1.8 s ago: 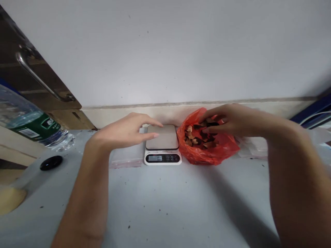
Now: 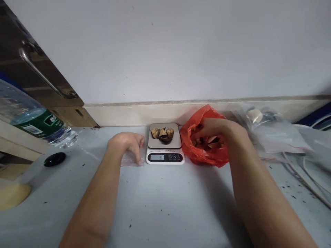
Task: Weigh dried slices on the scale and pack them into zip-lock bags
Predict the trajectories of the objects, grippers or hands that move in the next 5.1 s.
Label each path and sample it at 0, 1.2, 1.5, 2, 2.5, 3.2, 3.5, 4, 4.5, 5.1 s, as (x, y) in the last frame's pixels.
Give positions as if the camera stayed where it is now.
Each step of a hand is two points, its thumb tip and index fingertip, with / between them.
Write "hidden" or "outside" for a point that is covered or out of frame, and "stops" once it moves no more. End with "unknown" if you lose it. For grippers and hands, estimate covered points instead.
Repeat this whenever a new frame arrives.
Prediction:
clear zip-lock bag: (132, 153) (132, 153) (132, 153) (132, 153) (132, 153) (132, 153) (131, 155) (126, 140) (133, 136) (144, 129)
small dark dried slice: hidden hidden (201, 127) (168, 125) (167, 123) (189, 125) hidden hidden hidden hidden
left hand: (140, 166)/(140, 150) (142, 165)/(143, 150) (143, 165)/(144, 150) (143, 164)/(143, 149) (143, 164)/(143, 149) (137, 160)/(141, 152) (136, 164)/(140, 154) (128, 144)/(131, 139) (140, 128)/(132, 116) (157, 152)/(156, 98)

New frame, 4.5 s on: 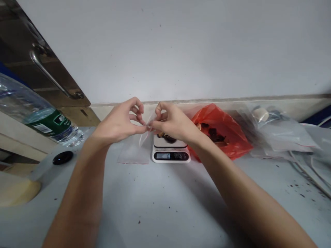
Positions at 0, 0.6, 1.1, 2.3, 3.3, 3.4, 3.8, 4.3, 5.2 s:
clear zip-lock bag: (144, 133) (155, 126) (143, 132) (140, 134) (165, 125) (169, 124) (177, 126) (171, 127) (175, 133)
handful of dried brown slices: (167, 137) (167, 137) (165, 132) (161, 133) (162, 138) (166, 138) (174, 140) (168, 139) (174, 143)
left hand: (147, 126)/(140, 114) (166, 149)/(163, 97) (147, 146)/(147, 120) (147, 143)/(146, 126) (162, 116)/(160, 114) (164, 118)/(163, 114) (165, 115)/(161, 110) (162, 106)/(157, 112) (173, 114)/(170, 122)
right hand: (152, 125)/(157, 117) (149, 131)/(151, 125) (162, 143)/(160, 129) (168, 134)/(156, 136) (171, 112)/(186, 112) (173, 112)/(190, 112) (174, 107)/(200, 109) (175, 117)/(193, 112) (164, 119)/(180, 123)

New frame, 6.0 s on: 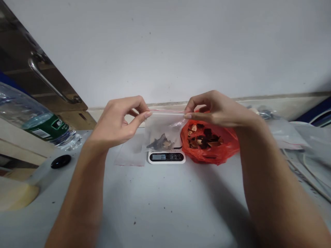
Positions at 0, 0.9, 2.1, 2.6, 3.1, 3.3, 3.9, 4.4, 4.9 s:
clear zip-lock bag: (164, 132) (225, 105) (276, 132) stops
handful of dried brown slices: (161, 143) (201, 117) hidden hidden hidden hidden hidden hidden hidden
handful of dark dried slices: hidden hidden hidden hidden hidden hidden hidden (213, 124) (175, 108)
left hand: (150, 113)/(145, 120) (190, 116)/(206, 119) (191, 147)/(187, 149) (189, 152)/(199, 149) (183, 150)/(194, 157) (183, 150)/(190, 160) (181, 151)/(189, 162) (178, 143)/(194, 134) (147, 143)/(149, 132)
right hand: (182, 118)/(190, 121) (219, 104)/(201, 97) (196, 145)/(192, 143) (203, 140)/(199, 136) (214, 132)/(211, 136) (197, 138)/(194, 132) (194, 143)/(188, 136) (203, 130)/(197, 129) (172, 114)/(168, 111)

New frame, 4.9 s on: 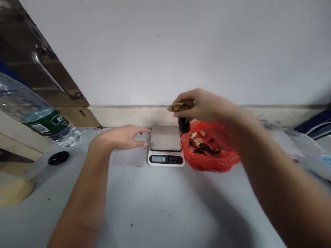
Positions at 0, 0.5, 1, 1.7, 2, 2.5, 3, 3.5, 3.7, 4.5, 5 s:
clear zip-lock bag: (129, 156) (129, 156) (129, 156) (125, 144) (132, 140) (147, 126) (158, 125) (147, 134) (143, 140) (147, 139) (147, 138)
handful of dark dried slices: (180, 112) (162, 133) (165, 137) (165, 137) (165, 137) (165, 137) (165, 137) (165, 137) (165, 135) (170, 131) (155, 133)
left hand: (148, 144)/(149, 133) (144, 144)/(147, 133) (137, 151)/(138, 144) (131, 147)/(133, 148) (131, 142)/(135, 143) (146, 130)/(143, 121) (161, 134)/(156, 101) (149, 144)/(149, 123) (148, 151)/(147, 130) (156, 152)/(154, 132) (162, 145)/(156, 128)
right hand: (174, 117)/(171, 113) (163, 136)/(163, 135) (172, 129)/(167, 129) (171, 131)/(168, 127) (172, 131)/(167, 128) (170, 128)/(161, 125) (162, 126)/(153, 118) (163, 135)/(164, 124) (164, 147)/(166, 138) (173, 136)/(168, 135) (156, 130)/(149, 122)

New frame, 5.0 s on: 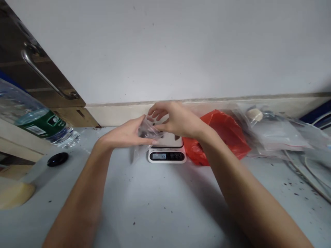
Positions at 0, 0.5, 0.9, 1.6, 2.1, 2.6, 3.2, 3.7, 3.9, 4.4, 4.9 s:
clear zip-lock bag: (146, 136) (144, 137) (145, 137) (142, 136) (142, 133) (160, 123) (161, 122) (163, 126) (165, 129) (158, 131) (164, 137)
handful of dark dried slices: (153, 130) (142, 143) (137, 148) (132, 148) (135, 146) (157, 134) (160, 131) (167, 142) (167, 145) (158, 146) (162, 150)
left hand: (162, 141)/(155, 125) (156, 142)/(153, 129) (158, 143)/(152, 130) (153, 144)/(150, 126) (152, 126)/(155, 114) (152, 113)/(152, 111) (152, 114)/(146, 120) (151, 107)/(148, 107) (152, 106)/(146, 108) (155, 111)/(154, 116) (159, 118)/(158, 126)
right hand: (155, 127)/(147, 119) (179, 140)/(172, 137) (165, 127)/(156, 123) (162, 128)/(151, 123) (161, 123)/(164, 125) (169, 108)/(188, 109) (170, 108)/(194, 108) (170, 113)/(195, 111) (169, 112)/(196, 111) (166, 121)/(170, 110) (150, 124)/(173, 128)

